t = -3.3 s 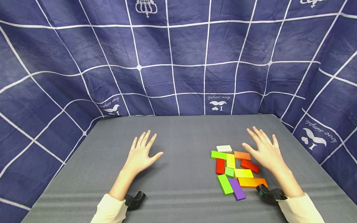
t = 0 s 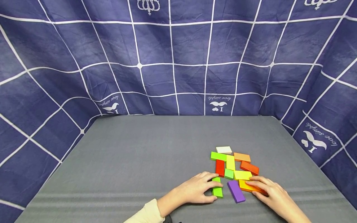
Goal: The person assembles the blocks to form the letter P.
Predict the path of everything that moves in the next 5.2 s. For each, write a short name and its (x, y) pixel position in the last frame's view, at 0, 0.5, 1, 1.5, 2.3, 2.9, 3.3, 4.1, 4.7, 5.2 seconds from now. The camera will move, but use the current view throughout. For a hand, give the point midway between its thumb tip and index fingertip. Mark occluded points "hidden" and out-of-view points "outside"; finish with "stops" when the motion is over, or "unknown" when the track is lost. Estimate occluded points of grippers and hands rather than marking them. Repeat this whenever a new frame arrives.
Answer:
lime green rectangular block: (217, 187) (196, 176) (186, 162) (182, 155) stops
long orange block: (253, 187) (250, 181) (213, 181) (190, 165) (186, 171) stops
lime green rectangular block: (219, 156) (219, 156) (219, 156) (219, 156) (219, 156) (219, 156) (219, 156) (216, 156) (199, 155) (198, 154)
left hand: (218, 195) (198, 183) (187, 168) (181, 161) stops
right hand: (250, 192) (249, 188) (209, 186) (188, 169) (181, 173) (182, 169) (183, 167) (207, 155) (196, 161) (196, 162)

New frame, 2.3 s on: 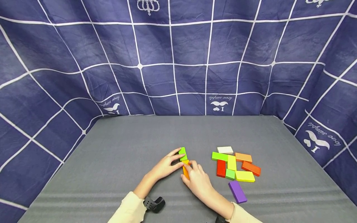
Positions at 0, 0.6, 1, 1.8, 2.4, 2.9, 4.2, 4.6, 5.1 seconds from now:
lime green rectangular block: (220, 157) (220, 157) (220, 157) (217, 157) (200, 155) (199, 154) (184, 138) (183, 141) (183, 141)
right hand: (181, 173) (183, 169) (184, 167) (208, 155) (197, 161) (197, 163) (183, 145) (182, 147) (183, 148)

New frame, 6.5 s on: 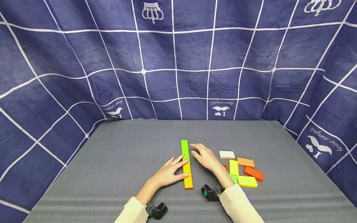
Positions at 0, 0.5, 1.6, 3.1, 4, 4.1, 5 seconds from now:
lime green rectangular block: (186, 157) (186, 157) (186, 157) (186, 157) (192, 160) (193, 161) (197, 167)
long orange block: (188, 176) (188, 176) (188, 176) (188, 176) (194, 180) (196, 181) (200, 188)
lime green rectangular block: (185, 145) (185, 145) (185, 145) (185, 145) (190, 147) (192, 149) (196, 153)
white block: (227, 155) hidden (204, 149) (185, 135) (190, 138) (191, 138) (195, 142)
right hand: (190, 149) (210, 140) (200, 160) (183, 143) (189, 146) (190, 147) (202, 148)

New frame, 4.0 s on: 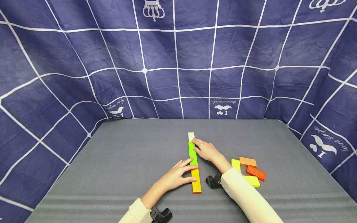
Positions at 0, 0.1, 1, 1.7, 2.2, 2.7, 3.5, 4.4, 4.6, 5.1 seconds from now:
lime green rectangular block: (194, 159) (195, 160) (199, 167) stops
long orange block: (196, 180) (197, 181) (202, 189) stops
lime green rectangular block: (192, 147) (193, 148) (198, 153) stops
white block: (191, 137) (193, 138) (197, 142) stops
red block: (226, 171) (226, 171) (226, 171) (225, 173) (221, 166) (213, 146) (206, 132) (196, 132) stops
right hand: (190, 146) (192, 146) (204, 148) (226, 174) (219, 175) (213, 152) (207, 138) (195, 138) stops

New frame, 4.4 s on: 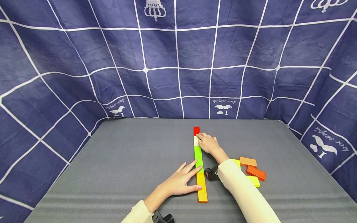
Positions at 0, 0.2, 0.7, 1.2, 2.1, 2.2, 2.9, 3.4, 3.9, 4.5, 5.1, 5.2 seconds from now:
yellow block: (237, 164) (237, 164) (237, 164) (237, 164) (237, 164) (237, 164) (230, 163) (216, 159) (217, 158) (215, 144) (210, 133) (209, 132)
right hand: (196, 138) (196, 138) (196, 139) (198, 137) (226, 154) (229, 159) (227, 170) (213, 168) (215, 168) (216, 150) (211, 138) (209, 137)

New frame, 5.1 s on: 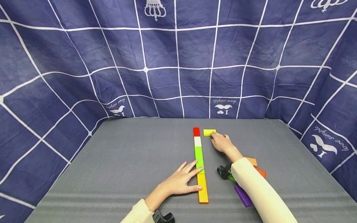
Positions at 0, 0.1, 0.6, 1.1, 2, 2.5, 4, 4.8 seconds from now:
light orange block: (252, 161) (252, 161) (252, 161) (252, 161) (246, 160) (237, 157) (219, 134) (219, 134)
right hand: (211, 137) (209, 137) (207, 136) (217, 136) (245, 164) (237, 161) (219, 138) (219, 139)

